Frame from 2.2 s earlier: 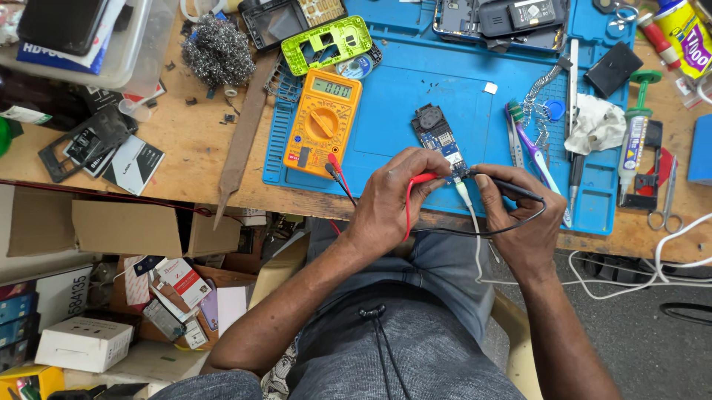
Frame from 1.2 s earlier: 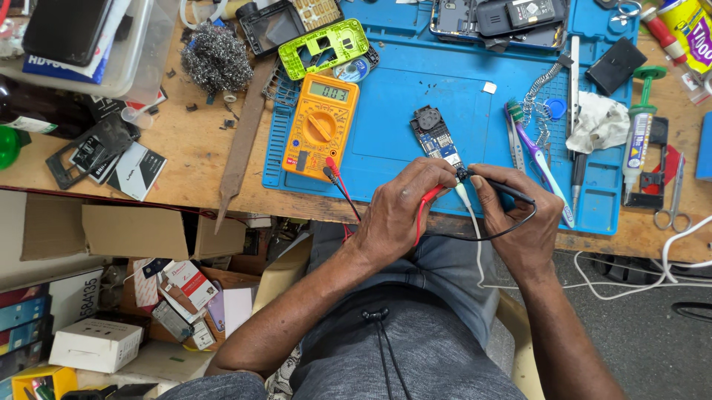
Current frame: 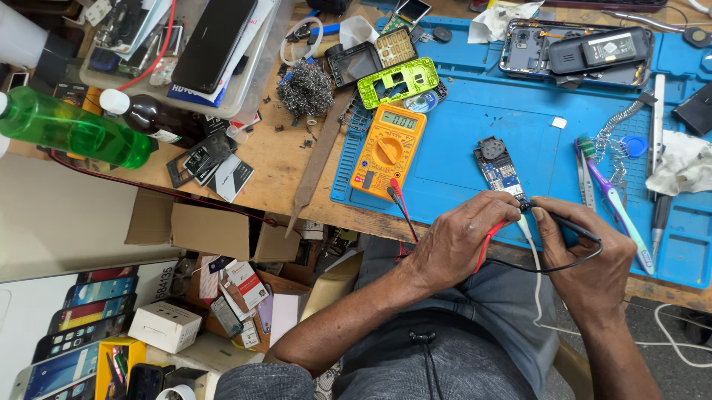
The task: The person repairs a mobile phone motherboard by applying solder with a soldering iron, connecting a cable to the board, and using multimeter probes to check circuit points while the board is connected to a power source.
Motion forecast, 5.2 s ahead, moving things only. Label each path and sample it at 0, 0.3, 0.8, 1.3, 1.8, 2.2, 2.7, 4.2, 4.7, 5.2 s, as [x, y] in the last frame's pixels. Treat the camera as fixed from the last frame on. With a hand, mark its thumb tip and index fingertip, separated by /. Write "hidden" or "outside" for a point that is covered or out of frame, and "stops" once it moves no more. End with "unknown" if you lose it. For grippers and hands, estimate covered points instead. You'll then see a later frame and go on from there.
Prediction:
blue phone motherboard: [500, 170] [500, 170] [500, 170] [508, 179] [500, 194] [497, 196] [493, 194] [495, 168] [499, 171] [502, 173]
red multimeter probe: [496, 228] [496, 228] [450, 223] [471, 295] stops
black multimeter probe: [570, 226] [572, 224] [602, 243] [573, 260] [566, 275] [558, 270] [550, 265] [571, 248] [567, 242] [566, 244]
white charging cable: [537, 272] [537, 272] [537, 272] [538, 232] [531, 249] [527, 245] [523, 242] [539, 227] [538, 218] [538, 224]
left hand: [504, 224]/[515, 211] [502, 225]/[517, 210] [493, 217]/[497, 206] [480, 241]/[471, 190] [513, 219]/[489, 174] [496, 205]/[483, 166] [507, 211]/[492, 175] [518, 190]/[491, 145] [522, 194]/[495, 152] [524, 198]/[500, 154]
right hand: [538, 212]/[541, 199] [540, 209]/[543, 196] [572, 212]/[574, 195] [538, 238]/[557, 229] [530, 258]/[549, 254] [527, 253]/[542, 250] [523, 248]/[538, 244] [542, 234]/[559, 230] [539, 225]/[556, 222] [537, 227]/[552, 227]

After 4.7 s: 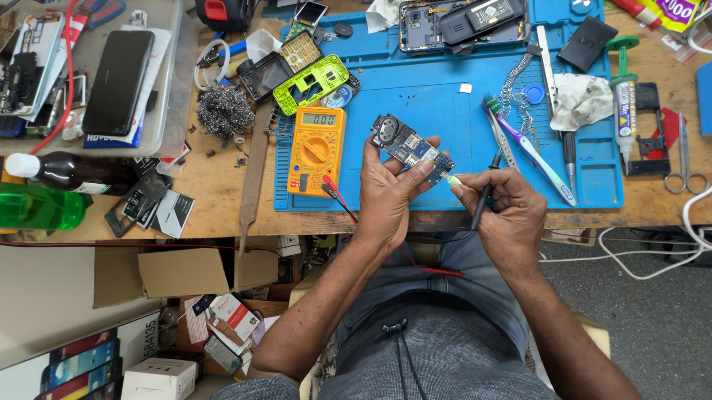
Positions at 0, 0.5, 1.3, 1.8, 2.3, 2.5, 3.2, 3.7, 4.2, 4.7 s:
blue phone motherboard: [411, 148] [413, 149] [410, 153] [331, 96] [398, 170] [418, 161] [434, 147] [433, 148] [428, 151] [428, 151]
red multimeter probe: [441, 271] [441, 271] [441, 271] [441, 271] [441, 271] [441, 271] [441, 271] [441, 271] [423, 252] [415, 261]
black multimeter probe: [484, 197] [483, 198] [495, 226] [578, 297] [675, 34] outside [614, 99] [480, 269] [435, 250] [424, 260]
white charging cable: [454, 181] [454, 187] [463, 202] [474, 194] [533, 20] outside [533, 12] [524, 14] stops
left hand: [430, 163]/[400, 131] [433, 167]/[404, 132] [430, 167]/[404, 126] [369, 118]/[326, 68] [387, 202]/[384, 167] [409, 207]/[404, 166] [439, 201]/[439, 157] [426, 202]/[432, 151] [323, 243]/[323, 229] [312, 254]/[315, 246]
right hand: [458, 188]/[470, 181] [456, 190]/[467, 187] [466, 224]/[492, 211] [556, 278]/[574, 285] [650, 16]/[692, 5] outside [582, 84]/[590, 88] [468, 283]/[467, 270] [419, 260]/[426, 250] [435, 261]/[415, 260]

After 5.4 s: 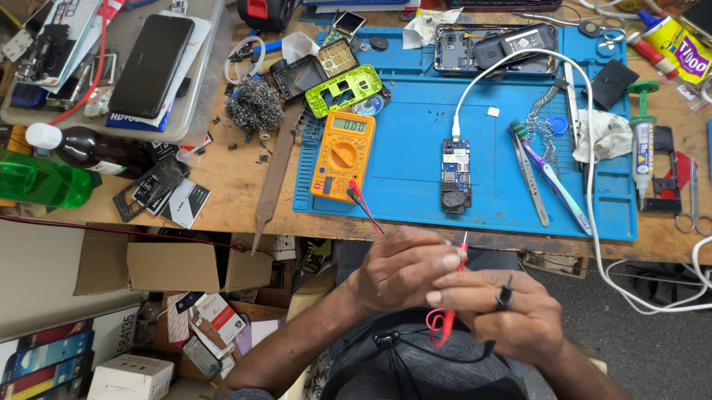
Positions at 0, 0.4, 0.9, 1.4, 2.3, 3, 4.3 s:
red multimeter probe: [454, 287] [397, 164] [425, 160] [422, 163] stops
black multimeter probe: [501, 309] [533, 188] [498, 156] [490, 162] stops
left hand: [455, 277]/[450, 256] [428, 153]/[435, 134] [448, 153]/[440, 146] [442, 152]/[436, 144] [438, 156]/[433, 147] stops
right hand: [461, 330]/[484, 326] [541, 184]/[516, 163] [473, 150]/[474, 136] [467, 158]/[464, 143] [465, 156]/[459, 143] [464, 158]/[459, 144] [466, 162]/[462, 148]

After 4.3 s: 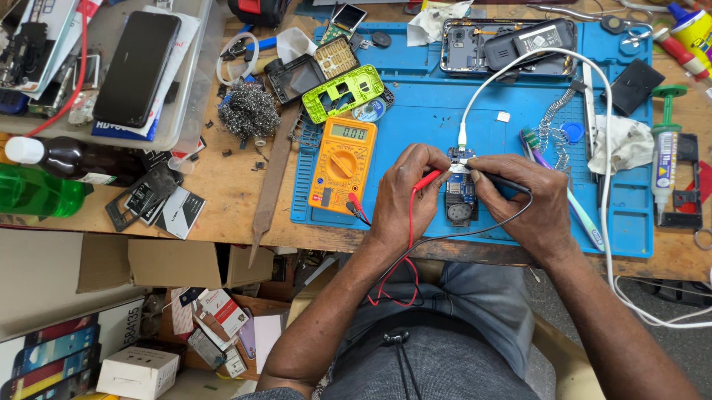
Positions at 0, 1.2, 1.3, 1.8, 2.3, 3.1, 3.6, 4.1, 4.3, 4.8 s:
red multimeter probe: [427, 179] [439, 177] [439, 175] [438, 180] [437, 187] [437, 190] [443, 191] [445, 191] [444, 192] [428, 183]
black multimeter probe: [503, 181] [501, 181] [502, 180] [500, 181] [499, 193] [493, 195] [498, 196] [498, 195] [499, 196] [503, 183]
left hand: [449, 173]/[441, 162] [452, 167]/[452, 157] [450, 166]/[454, 155] [445, 175]/[449, 157] [442, 183]/[448, 163] [439, 183]/[448, 167] [443, 182]/[451, 164] [445, 183]/[453, 164] [444, 183]/[453, 164] [446, 171]/[440, 162]

